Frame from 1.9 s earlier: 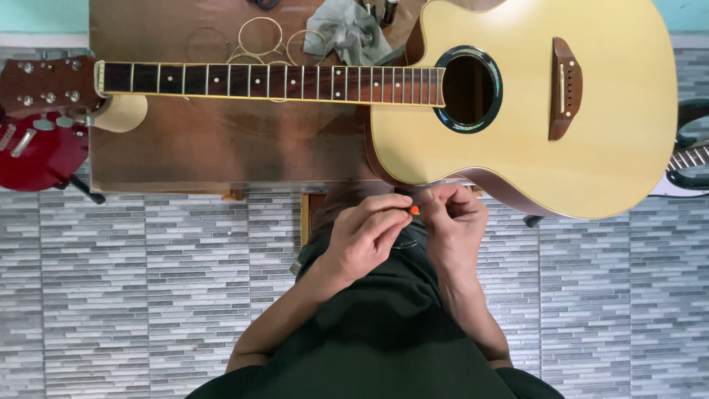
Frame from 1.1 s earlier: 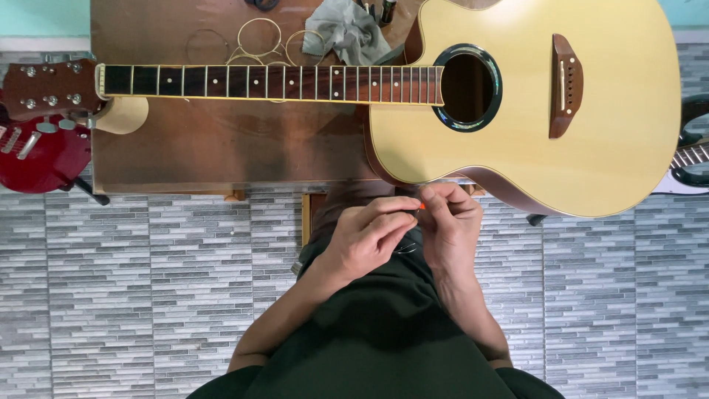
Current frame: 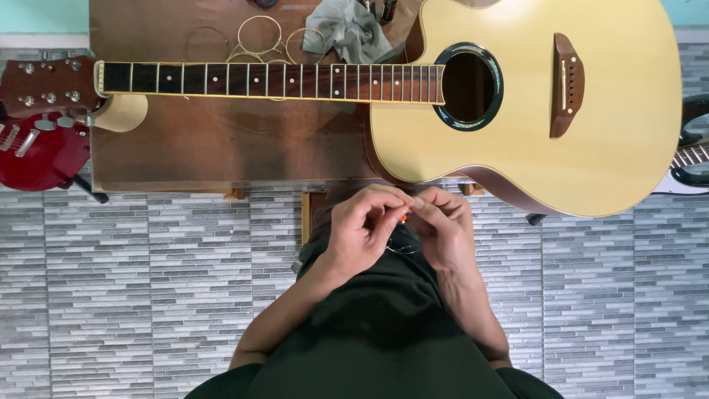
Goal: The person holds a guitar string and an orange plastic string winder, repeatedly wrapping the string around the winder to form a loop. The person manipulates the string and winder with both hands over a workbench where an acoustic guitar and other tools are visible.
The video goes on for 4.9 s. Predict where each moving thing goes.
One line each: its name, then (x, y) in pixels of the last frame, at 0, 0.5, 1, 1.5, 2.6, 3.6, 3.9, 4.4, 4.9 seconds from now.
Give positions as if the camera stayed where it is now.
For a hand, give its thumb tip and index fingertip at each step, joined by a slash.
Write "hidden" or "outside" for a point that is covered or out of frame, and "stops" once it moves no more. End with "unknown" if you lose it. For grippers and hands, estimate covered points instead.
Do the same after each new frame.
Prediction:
left hand: (408, 204)/(405, 206) (382, 193)/(380, 190) (408, 205)/(410, 188) (396, 199)/(399, 193) (411, 216)/(414, 208) (411, 228)/(409, 207) (400, 202)/(407, 195) (409, 229)/(418, 224) (410, 231)/(428, 242)
right hand: (411, 201)/(410, 212) (427, 215)/(406, 210) (419, 202)/(407, 205) (416, 214)/(410, 212) (432, 200)/(429, 200) (425, 208)/(425, 202) (425, 210)/(423, 204) (426, 206)/(422, 201) (439, 200)/(424, 201)

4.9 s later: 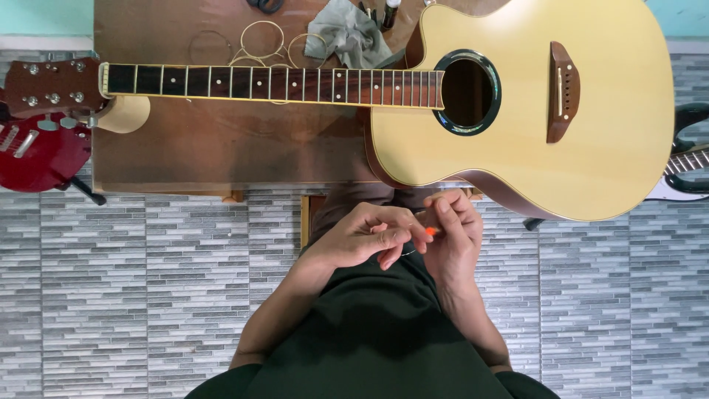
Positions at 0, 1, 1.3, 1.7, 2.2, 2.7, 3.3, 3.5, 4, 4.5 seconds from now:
thin guitar string with orange tag: (417, 227) (403, 223) (403, 224) (407, 222) (410, 215) (397, 213) (402, 218) (405, 221) (411, 219) (401, 222)
left hand: (410, 232)/(428, 243) (403, 214)/(410, 208) (401, 213)/(404, 206) (405, 212)/(404, 197) (380, 186)/(390, 201) (382, 182)/(391, 195) (378, 187)/(388, 201) (384, 195)/(392, 207) (413, 212)/(419, 210) (396, 201)/(399, 201)
right hand: (438, 202)/(424, 203) (433, 203)/(415, 213) (426, 207)/(415, 211) (442, 199)/(430, 202) (465, 192)/(456, 200) (413, 212)/(407, 210) (441, 195)/(436, 199) (436, 193)/(430, 199) (410, 216)/(410, 222) (424, 224)/(419, 223)

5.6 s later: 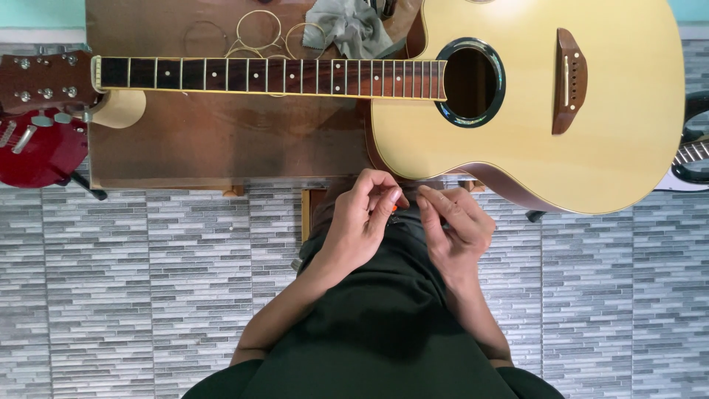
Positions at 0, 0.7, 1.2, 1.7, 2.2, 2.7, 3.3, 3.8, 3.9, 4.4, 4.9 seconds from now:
left hand: (397, 191)/(399, 189) (395, 186)/(396, 183) (389, 189)/(393, 188) (408, 204)/(408, 190) (404, 208)/(404, 189) (402, 200)/(389, 187) (406, 207)/(382, 159) (403, 192)/(408, 177) (402, 191)/(407, 176) (404, 198)/(415, 188) (408, 207)/(414, 192)
right hand: (422, 194)/(419, 189) (427, 186)/(419, 183) (452, 193)/(444, 193) (458, 194)/(449, 191) (450, 196)/(444, 191) (416, 212)/(414, 212) (432, 197)/(426, 197) (424, 205)/(424, 203) (425, 206)/(424, 204) (426, 204)/(427, 201) (438, 202)/(438, 199)

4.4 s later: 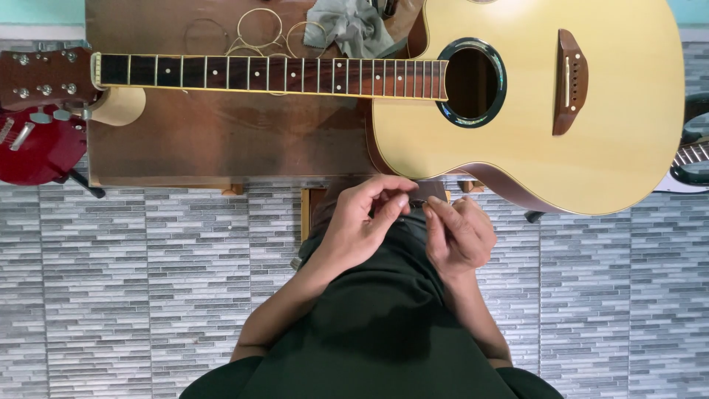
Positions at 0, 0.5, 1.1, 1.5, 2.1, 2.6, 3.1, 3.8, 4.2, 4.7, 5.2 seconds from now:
thin guitar string with orange tag: (415, 203) (416, 205) (411, 206) (409, 207) (406, 206) (404, 214) (401, 215) (402, 209) (394, 203) (399, 192) (410, 191)
left hand: (405, 198)/(416, 188) (409, 206)/(415, 192) (385, 178)/(393, 182) (377, 171)/(383, 174) (397, 189)/(400, 189) (396, 186)/(403, 188) (396, 188)/(397, 187) (407, 197)/(409, 194) (404, 193)/(408, 192) (402, 186)/(402, 181) (399, 194)/(391, 179)
right hand: (427, 204)/(428, 201) (439, 202)/(439, 198) (478, 180)/(475, 187) (466, 183)/(470, 183) (417, 200)/(412, 191) (423, 189)/(415, 186) (411, 202)/(403, 203) (413, 197)/(401, 196) (383, 215)/(394, 184) (412, 192)/(413, 180) (431, 180)/(434, 175)

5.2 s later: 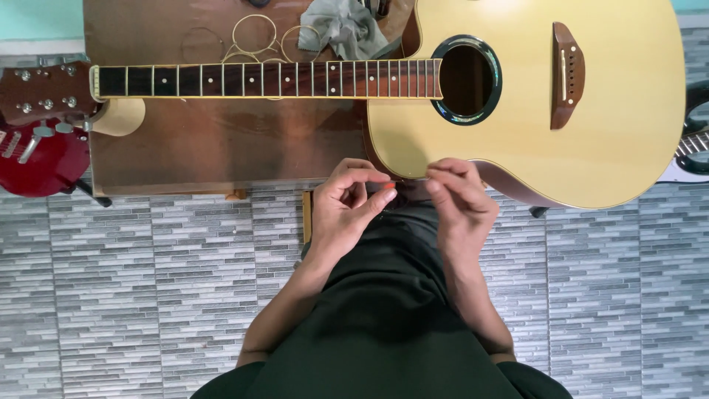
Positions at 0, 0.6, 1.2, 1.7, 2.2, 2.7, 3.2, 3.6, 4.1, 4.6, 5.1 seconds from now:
thin guitar string with orange tag: (405, 191) (413, 200) (406, 203) (407, 202) (422, 207) (408, 214) (406, 217) (413, 208) (409, 213) (401, 223) (401, 222)
left hand: (394, 193)/(386, 179) (412, 205)/(407, 190) (395, 189)/(396, 177) (383, 218)/(354, 155) (427, 198)/(434, 153) (390, 178)/(402, 192) (376, 181)/(390, 197) (410, 203)/(418, 205) (413, 188)/(414, 200) (408, 180)/(410, 184) (400, 180)/(410, 186)
right hand: (427, 178)/(430, 173) (446, 177)/(451, 167) (442, 181)/(448, 170) (440, 190)/(448, 182) (428, 197)/(431, 188) (467, 202)/(469, 194) (471, 209)/(475, 198) (432, 202)/(438, 186) (412, 220)/(401, 215) (425, 251)/(410, 263) (425, 220)/(408, 217)

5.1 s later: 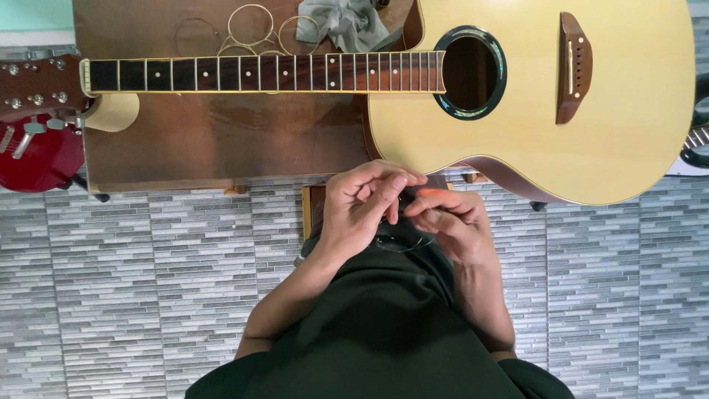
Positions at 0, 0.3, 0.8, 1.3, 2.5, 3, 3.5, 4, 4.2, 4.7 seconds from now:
thin guitar string with orange tag: (403, 219) (406, 213) (407, 205) (404, 204) (410, 197) (428, 198) (455, 227) (487, 198) (480, 195) (467, 195)
left hand: (403, 177)/(413, 183) (406, 176)/(415, 182) (405, 178)/(415, 182) (396, 170)/(408, 176) (384, 151)/(398, 162) (354, 148)/(368, 166) (410, 216)/(402, 182) (452, 284)/(426, 268) (430, 197)/(421, 184) (417, 201)/(418, 201)
right hand: (428, 217)/(410, 214) (433, 199)/(425, 185) (431, 188)/(427, 174) (428, 186)/(423, 175) (416, 210)/(410, 203) (552, 188)/(546, 181) (545, 173)/(536, 163) (551, 142)/(532, 141) (540, 146)/(526, 140) (576, 175)/(585, 168)

